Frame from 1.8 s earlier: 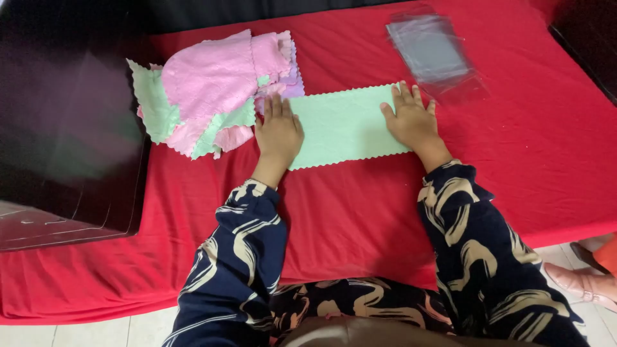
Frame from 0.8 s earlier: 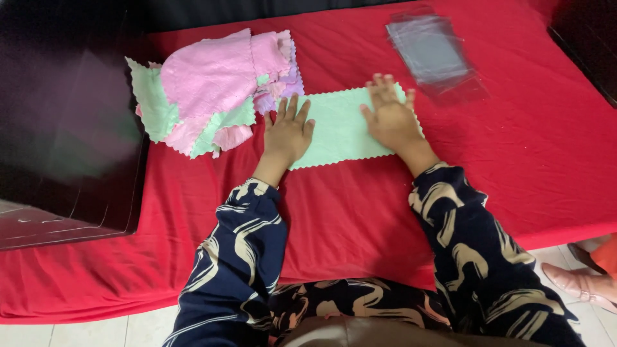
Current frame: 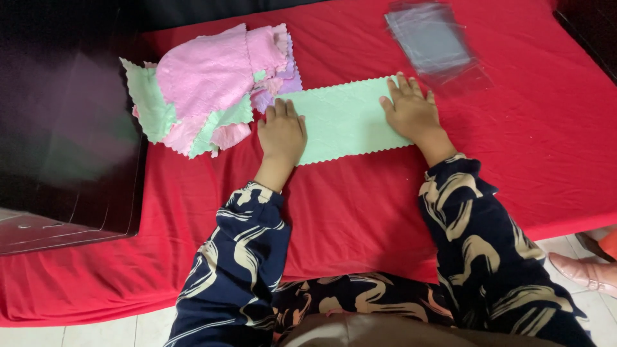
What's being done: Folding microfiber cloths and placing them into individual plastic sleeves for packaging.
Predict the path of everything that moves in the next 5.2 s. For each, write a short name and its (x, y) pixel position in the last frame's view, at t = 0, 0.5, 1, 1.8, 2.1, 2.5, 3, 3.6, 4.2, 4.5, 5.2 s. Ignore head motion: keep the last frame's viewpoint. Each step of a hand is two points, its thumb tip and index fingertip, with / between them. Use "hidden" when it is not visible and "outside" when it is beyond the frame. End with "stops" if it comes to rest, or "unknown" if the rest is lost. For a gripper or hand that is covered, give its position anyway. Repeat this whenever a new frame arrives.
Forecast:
green and pink microfiber cloth: (346, 120) (346, 120) (346, 118) (351, 120) (360, 119) (365, 119) stops
left hand: (302, 119)/(289, 105) (293, 119)/(287, 100) (291, 128)/(285, 111) (305, 117)/(299, 88) (321, 101)/(326, 85) (334, 123)/(328, 102) (336, 118)/(325, 98) (343, 143)/(327, 115) (334, 125)/(322, 101) (338, 155)/(322, 113) (320, 132)/(318, 142)
right hand: (383, 98)/(389, 82) (394, 103)/(398, 87) (397, 104)/(389, 91) (369, 104)/(370, 87) (327, 132)/(333, 94) (340, 140)/(343, 106) (347, 145)/(349, 105) (349, 125)/(345, 105) (353, 126)/(344, 102) (356, 127)/(347, 103) (365, 127)/(363, 139)

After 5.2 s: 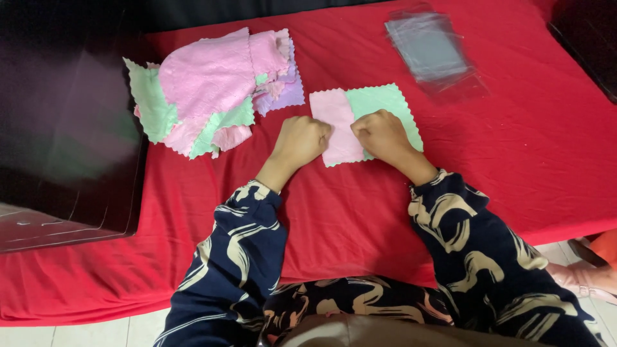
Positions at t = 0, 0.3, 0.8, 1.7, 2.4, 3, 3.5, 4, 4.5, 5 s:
green and pink microfiber cloth: (365, 124) (365, 123) (361, 121) (342, 124) stops
left hand: (320, 135)/(318, 145) (324, 143)/(324, 149) (333, 148)/(335, 145) (325, 117)/(328, 107) (327, 125)/(316, 102) (341, 144)/(332, 115) (340, 144)/(332, 115) (349, 148)/(332, 115) (339, 165)/(339, 130) (333, 153)/(330, 146)
right hand: (364, 131)/(362, 143) (387, 110)/(384, 112) (386, 113)/(395, 98) (333, 151)/(332, 143) (338, 160)/(340, 154) (340, 134)/(334, 114) (339, 132)/(335, 112) (338, 115)/(336, 95) (346, 133)/(340, 115) (358, 134)/(343, 139)

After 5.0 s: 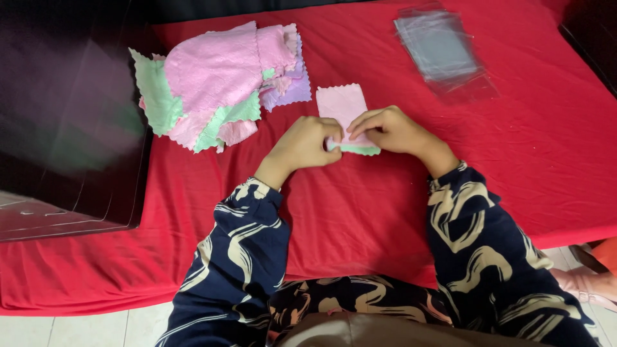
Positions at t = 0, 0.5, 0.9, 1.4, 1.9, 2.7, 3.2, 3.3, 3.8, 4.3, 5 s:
green and pink microfiber cloth: (346, 120) (346, 113) (344, 117) (345, 112) (342, 109) (340, 109) (342, 109) (342, 108) (346, 105) (363, 115) (363, 118)
left hand: (340, 152)/(337, 145) (344, 146)/(334, 127) (331, 135)/(326, 134) (327, 116)/(325, 111) (331, 122)/(333, 103) (329, 119)/(325, 96) (328, 120)/(319, 97) (328, 119)/(319, 96) (329, 118)/(318, 87) (325, 117)/(320, 88) (350, 134)/(358, 117)
right hand: (366, 134)/(350, 139) (359, 134)/(348, 124) (366, 130)/(366, 134) (363, 111)/(376, 101) (355, 113)/(344, 98) (352, 116)/(349, 93) (351, 113)/(362, 91) (351, 108)/(362, 91) (357, 102)/(369, 89) (363, 137)/(359, 124) (368, 136)/(363, 126)

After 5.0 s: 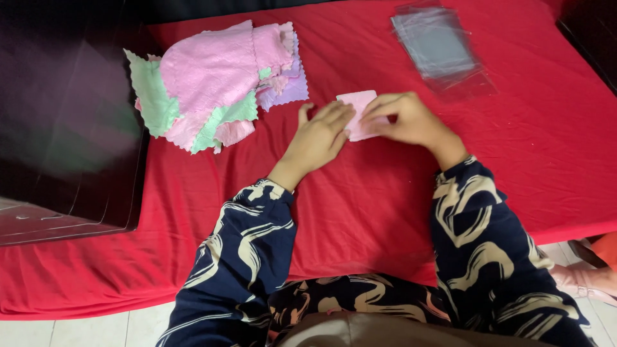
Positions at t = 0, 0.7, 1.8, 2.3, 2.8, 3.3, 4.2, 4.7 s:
clear plastic sleeve: hidden hidden (436, 51) (439, 53) (439, 59) (346, 63) (316, 74) (318, 90)
left hand: (348, 132)/(355, 115) (353, 141)/(358, 127) (352, 141)/(357, 127) (351, 140)/(357, 124) (351, 141)/(358, 125) (331, 106)/(310, 63) (315, 86)/(306, 77) (316, 88)/(308, 81)
right hand: (366, 134)/(360, 124) (422, 82)/(431, 77) (417, 81)/(427, 71) (419, 79)/(428, 76) (412, 73)/(428, 57) (377, 92)/(366, 77) (342, 120)/(340, 111) (348, 107)/(346, 114)

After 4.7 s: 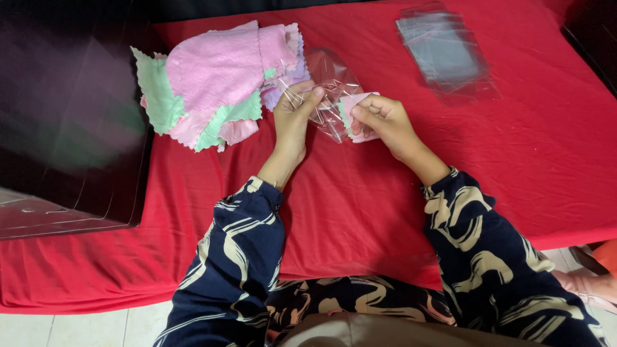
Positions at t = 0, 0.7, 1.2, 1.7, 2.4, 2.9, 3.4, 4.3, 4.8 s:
green and pink microfiber cloth: (364, 118) (364, 118) (365, 116) (394, 87) (377, 109) (353, 137) (353, 141) (358, 126) (356, 123)
clear plastic sleeve: (323, 92) (328, 73) (313, 106) (323, 110) (328, 110) (330, 108) (332, 107) (332, 103) (332, 102)
left hand: (321, 90)/(313, 82) (339, 102)/(297, 68) (304, 109)/(261, 66) (317, 112)/(283, 66) (333, 133)/(326, 121) (331, 128)/(328, 125) (326, 119)/(325, 119) stops
right hand: (354, 109)/(351, 116) (357, 112)/(344, 108) (371, 106)/(391, 109) (403, 81)/(418, 74) (390, 98)/(382, 85) (356, 130)/(349, 108) (358, 134)/(342, 127) (357, 128)/(355, 111) (341, 152)/(335, 128)

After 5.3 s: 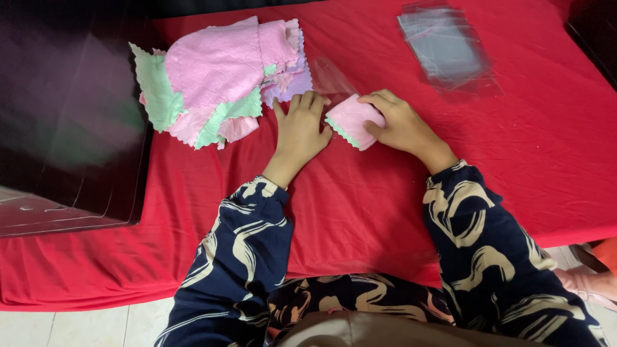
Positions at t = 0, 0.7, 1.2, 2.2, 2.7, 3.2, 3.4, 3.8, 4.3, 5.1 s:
green and pink microfiber cloth: (355, 121) (360, 121) (352, 117) (344, 115) (341, 109) (343, 107) (343, 105) stops
left hand: (324, 131)/(326, 107) (363, 151)/(334, 121) (338, 136)/(328, 113) (337, 130)/(333, 121) (332, 131)/(327, 111) (332, 129)/(327, 122) (329, 125)/(326, 121) (337, 126)/(329, 118) (337, 129)/(329, 126) (329, 124)/(331, 121)
right hand: (366, 125)/(359, 102) (374, 149)/(368, 115) (362, 135)/(363, 113) (363, 133)/(359, 121) (359, 128)/(359, 116) (359, 128)/(358, 117) (361, 127)/(359, 116) (363, 123)/(360, 113) (361, 125)/(364, 119) (362, 123)/(360, 116)

